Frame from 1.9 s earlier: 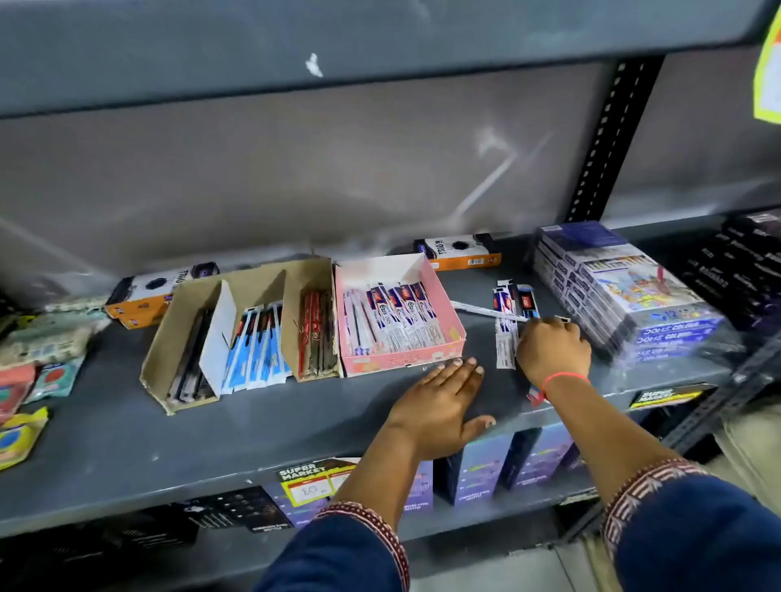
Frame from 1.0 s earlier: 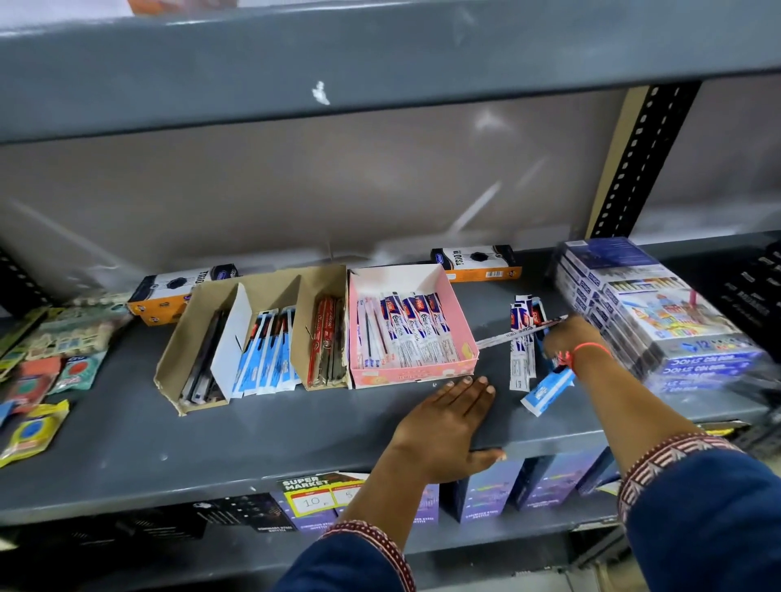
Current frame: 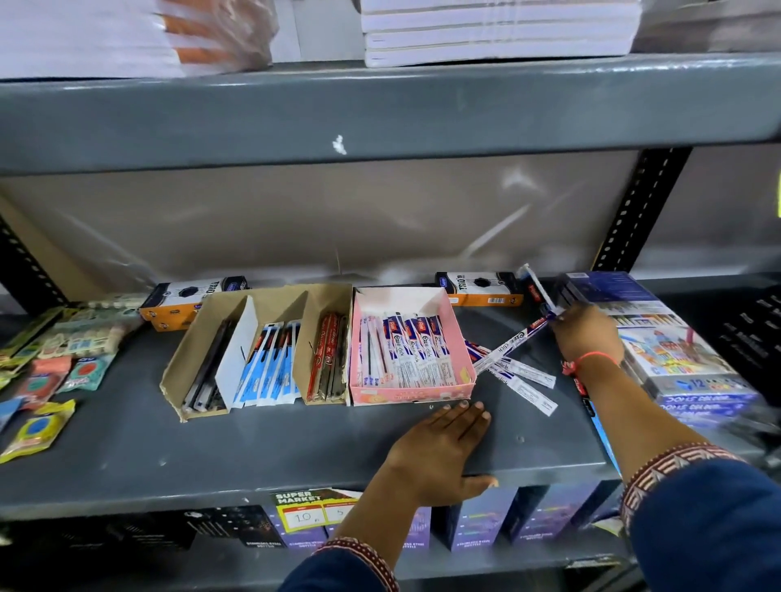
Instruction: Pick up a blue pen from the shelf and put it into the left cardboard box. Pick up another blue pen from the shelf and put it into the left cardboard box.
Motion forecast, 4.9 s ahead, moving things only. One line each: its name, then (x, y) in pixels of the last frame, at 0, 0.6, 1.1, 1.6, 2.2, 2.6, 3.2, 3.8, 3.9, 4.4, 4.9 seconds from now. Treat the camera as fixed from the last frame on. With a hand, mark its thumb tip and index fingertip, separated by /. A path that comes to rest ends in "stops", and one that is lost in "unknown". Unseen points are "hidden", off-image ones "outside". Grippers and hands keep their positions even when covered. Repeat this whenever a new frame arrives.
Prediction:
blue packaged pen: (545, 305) (483, 327) (437, 381) (441, 396) (380, 385) (273, 364) (253, 360) (251, 366) (251, 366) hidden hidden
blue packaged pen: (594, 419) (594, 419) (594, 419) (594, 419) (594, 419) (594, 419) (594, 419) (594, 419) (594, 419) (594, 419) (579, 374)
left hand: (495, 472)/(489, 402) (494, 473)/(483, 402) (473, 474)/(454, 407) (475, 475)/(456, 414) (373, 484)/(352, 410) (283, 485)/(281, 410) (280, 486)/(278, 405) (283, 485)/(283, 407) (296, 482)/(297, 413) (436, 471)/(431, 412) (471, 465)/(464, 404)
right hand: (564, 321)/(568, 323) (479, 340)/(484, 336) (433, 394)/(440, 396) (435, 403)/(443, 406) (376, 395)/(383, 395) (284, 377)/(283, 371) (268, 347)/(274, 348) (287, 322)/(281, 322) (311, 312)/(304, 311) (502, 366)/(491, 360) (591, 393)/(596, 384)

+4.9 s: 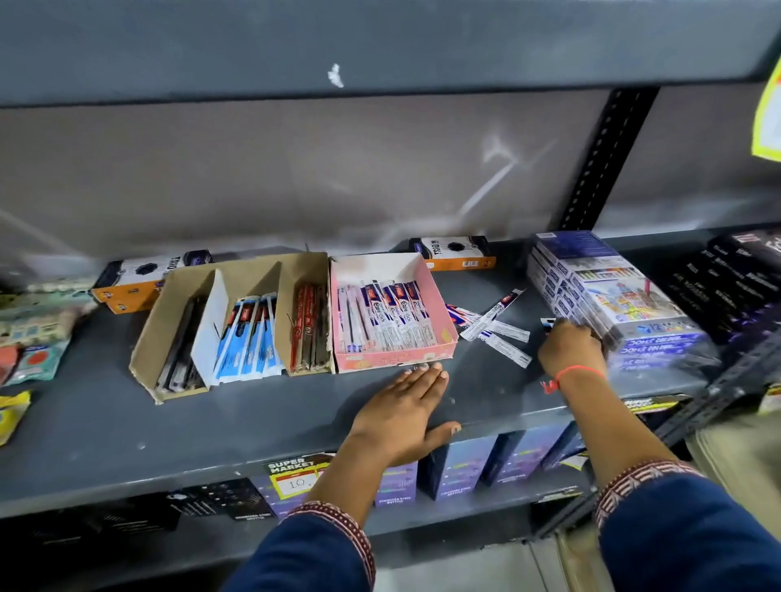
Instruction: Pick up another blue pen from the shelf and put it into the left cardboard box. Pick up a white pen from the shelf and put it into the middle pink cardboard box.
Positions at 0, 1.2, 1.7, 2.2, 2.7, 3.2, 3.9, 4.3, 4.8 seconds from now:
blue packaged pen: (552, 327) (385, 353) (382, 356) (247, 345) (238, 324) (262, 336) (260, 337) hidden hidden
left hand: (457, 417)/(448, 362) (398, 431)/(388, 373) (379, 429)/(371, 371) (256, 429)/(240, 380) (246, 431)/(230, 381) (246, 430)/(229, 382) (311, 428)/(293, 380) (426, 423)/(410, 374) (451, 407)/(438, 358)
right hand: (562, 343)/(566, 335) (388, 344)/(386, 319) (386, 342)/(387, 317) (262, 323)/(257, 304) (252, 295)/(250, 291) (267, 298)/(271, 299) (429, 308)/(420, 282) (510, 326)/(515, 312) (498, 315)/(512, 302)

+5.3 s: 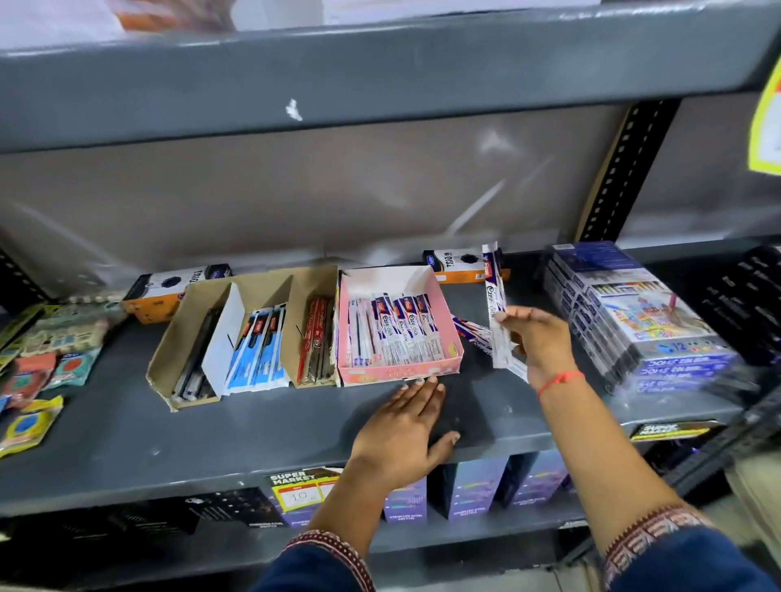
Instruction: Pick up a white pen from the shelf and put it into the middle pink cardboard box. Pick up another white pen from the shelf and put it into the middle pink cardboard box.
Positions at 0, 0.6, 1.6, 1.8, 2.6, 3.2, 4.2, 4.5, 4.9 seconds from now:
white packaged pen: (497, 306) (465, 325) (414, 326) (423, 326) hidden hidden hidden hidden hidden
white packaged pen: (494, 349) hidden hidden hidden (498, 349) (472, 343) (424, 321) stops
right hand: (499, 327)/(501, 315) (461, 350)/(466, 347) (427, 325)/(422, 319) (459, 312)/(445, 313) (507, 369)/(508, 367) (466, 388)/(478, 376) (446, 325)/(433, 319) (444, 321)/(434, 322) (503, 329)/(502, 320)

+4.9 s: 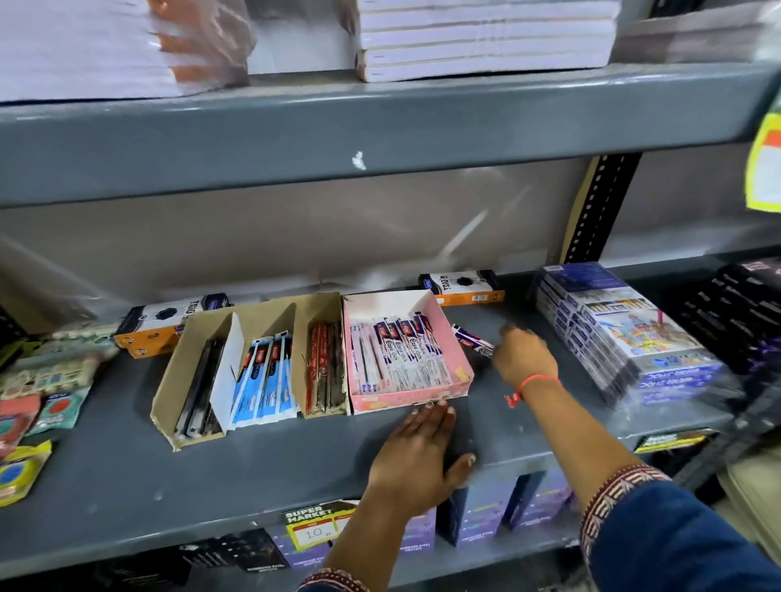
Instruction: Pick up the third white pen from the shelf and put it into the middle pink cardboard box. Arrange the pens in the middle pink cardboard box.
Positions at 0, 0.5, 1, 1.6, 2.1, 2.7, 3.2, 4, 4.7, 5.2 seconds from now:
white packaged pen: (484, 348) (493, 357) (485, 337) (464, 353) (427, 341) (421, 338) hidden hidden hidden hidden
left hand: (469, 449)/(451, 398) (441, 446)/(429, 400) (443, 446)/(428, 399) (438, 443)/(426, 399) (424, 444)/(420, 405) (420, 447)/(419, 408) (417, 444)/(415, 408) (417, 444)/(415, 419) (418, 444)/(414, 423) (418, 444)/(415, 408)
right hand: (507, 350)/(504, 341) (515, 366)/(517, 366) (483, 368)/(485, 359) (464, 382)/(467, 375) (446, 348)/(431, 347) (387, 357)/(385, 355) (395, 366)/(391, 329) (370, 365)/(374, 352) (374, 366)/(374, 347) (382, 360)/(381, 352)

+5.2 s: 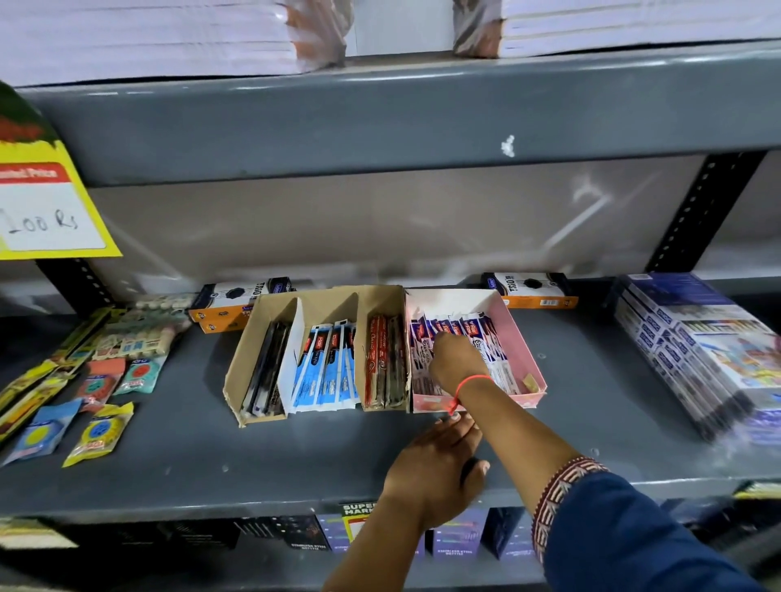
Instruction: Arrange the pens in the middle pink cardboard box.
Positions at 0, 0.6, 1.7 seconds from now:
left hand: (482, 454)/(479, 415) (452, 476)/(447, 437) unknown

